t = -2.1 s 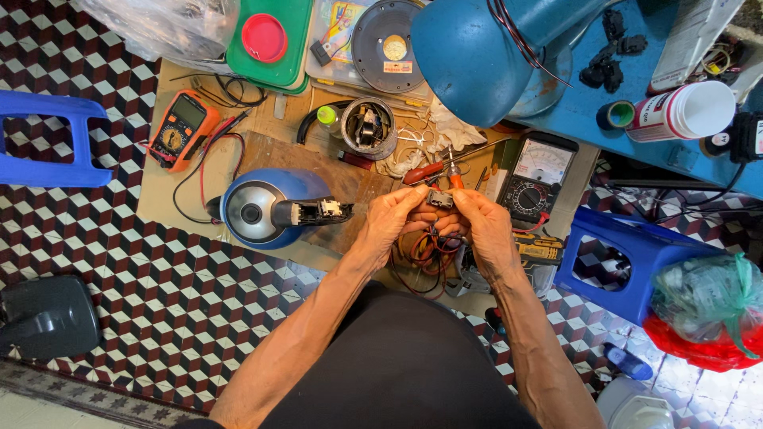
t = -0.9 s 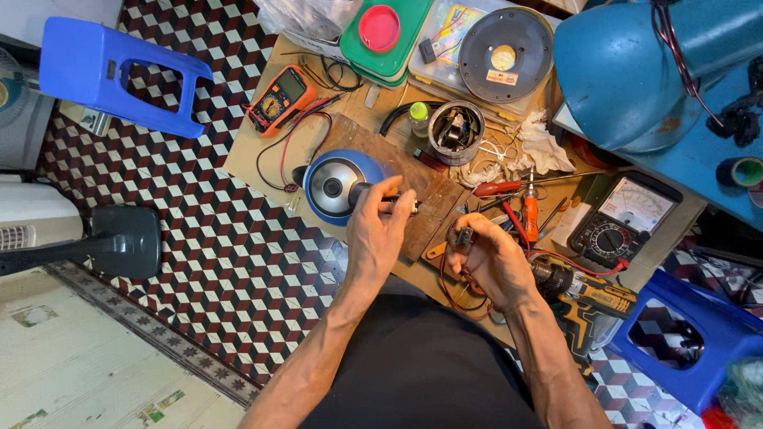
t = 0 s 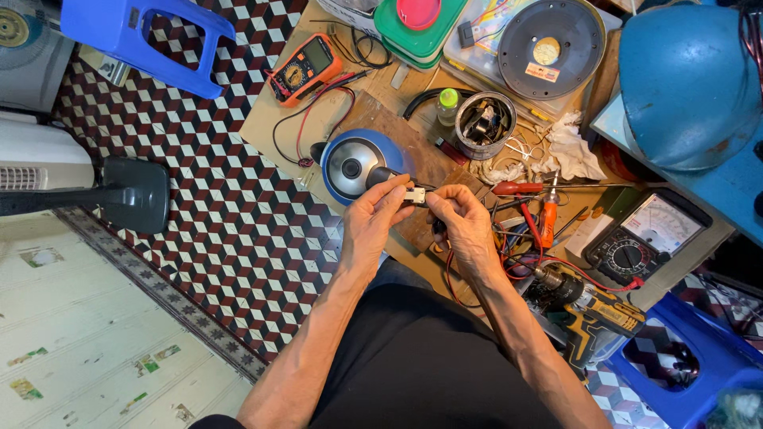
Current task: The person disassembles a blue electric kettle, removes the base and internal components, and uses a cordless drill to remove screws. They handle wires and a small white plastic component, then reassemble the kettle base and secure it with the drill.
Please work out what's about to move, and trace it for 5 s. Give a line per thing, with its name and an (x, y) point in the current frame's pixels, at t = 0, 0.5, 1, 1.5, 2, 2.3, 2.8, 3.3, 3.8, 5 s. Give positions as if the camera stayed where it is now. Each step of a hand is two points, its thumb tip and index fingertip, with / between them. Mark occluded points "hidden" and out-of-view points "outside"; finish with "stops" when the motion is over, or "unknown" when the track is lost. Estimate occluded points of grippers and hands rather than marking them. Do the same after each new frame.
small white plastic switch component: (416, 194) (418, 196) (419, 195) (419, 194) (421, 195) (419, 194) (417, 194) (417, 219) (414, 213) (440, 218)
small black kettle switch: (439, 225) (440, 225) (441, 225) (442, 224) (443, 224) (439, 223) (438, 224) (425, 240) (421, 235) (484, 251)
left hand: (398, 190)/(407, 178) (401, 189)/(410, 178) (404, 192)/(412, 180) (400, 189)/(414, 178) (409, 193)/(413, 179) (405, 190)/(411, 177) (392, 180)/(413, 180) (395, 211)/(403, 196) (391, 197)/(394, 189) (512, 251)/(515, 238)
right hand: (432, 197)/(434, 199) (435, 197)/(434, 201) (435, 197)/(433, 199) (438, 197)/(436, 199) (444, 194)/(436, 197) (441, 195)/(436, 199) (437, 198)/(438, 202) (427, 213)/(424, 218) (424, 210)/(420, 214) outside

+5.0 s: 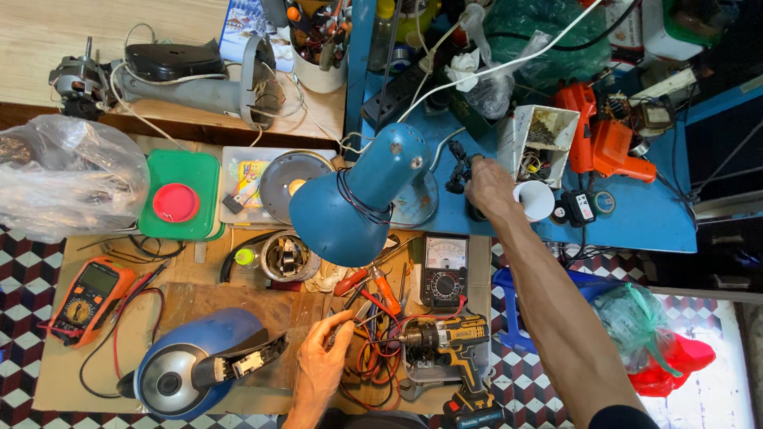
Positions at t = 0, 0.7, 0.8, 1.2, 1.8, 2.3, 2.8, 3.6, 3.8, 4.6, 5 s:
small black kettle switch: (330, 340) (336, 295) (333, 296) (332, 299) hidden hidden (333, 306) (332, 306) (332, 307) (356, 316) (341, 308)
small black kettle switch: (475, 162) (365, 276) (360, 277) (355, 277) (356, 284) (355, 286) (354, 285) (353, 285) (352, 287) (436, 208) (476, 170)
small black kettle switch: hidden hidden hidden hidden hidden hidden hidden hidden hidden (456, 211) (368, 292)
left hand: (348, 325)/(347, 313) (352, 282)/(359, 271) (351, 283)/(355, 268) (350, 284)/(352, 272) (347, 282)/(357, 282) (337, 280)/(355, 284) (355, 297)/(354, 277) (354, 297)/(353, 277) (354, 297)/(352, 278) (371, 306)/(372, 292) (351, 311)/(327, 274)
right hand: (466, 178)/(473, 161) (369, 289)/(373, 255) (365, 290)/(370, 256) (364, 288)/(368, 260) (377, 281)/(371, 271) (377, 282)/(372, 275) (376, 290)/(374, 274) (377, 291)/(375, 270) (377, 291)/(375, 270) (465, 213)/(460, 212) (375, 288)/(367, 282)

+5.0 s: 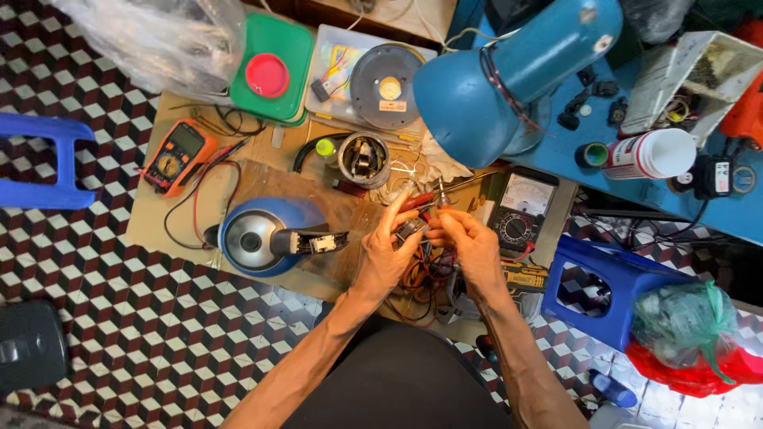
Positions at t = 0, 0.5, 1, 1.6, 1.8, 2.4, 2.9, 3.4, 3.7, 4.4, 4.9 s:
blue electric kettle: (271, 236) (271, 236) (271, 236) (271, 236) (265, 230) (318, 238) (314, 247) (319, 252) (317, 251) (320, 251) (304, 263)
small white plastic switch component: (323, 243) (323, 243) (323, 243) (306, 241) (324, 246) (368, 266) (358, 293) (341, 284) (342, 282) (345, 276) (331, 268)
small black kettle switch: (408, 230) (397, 229) (406, 251) hidden hidden hidden hidden hidden hidden hidden hidden
small black kettle switch: (436, 222) (420, 220) (514, 159) hidden hidden hidden hidden hidden hidden hidden hidden
left hand: (417, 236)/(402, 193) (408, 234)/(394, 200) (419, 263)/(413, 227) (279, 268)/(250, 209) (292, 259)/(270, 200) (335, 273)/(349, 239) (322, 277)/(335, 250) (319, 277)/(330, 250) (326, 274)/(334, 243) (334, 270)/(337, 241) (332, 271)/(321, 242)
right hand: (445, 220)/(436, 213) (431, 217)/(419, 211) (534, 146)/(532, 150) (325, 243)/(322, 214) (337, 251)/(334, 230) (373, 267)/(378, 249) (359, 297)/(357, 275) (342, 281)/(355, 268) (346, 280)/(360, 265) (357, 273)/(368, 258) (347, 263)/(355, 248)

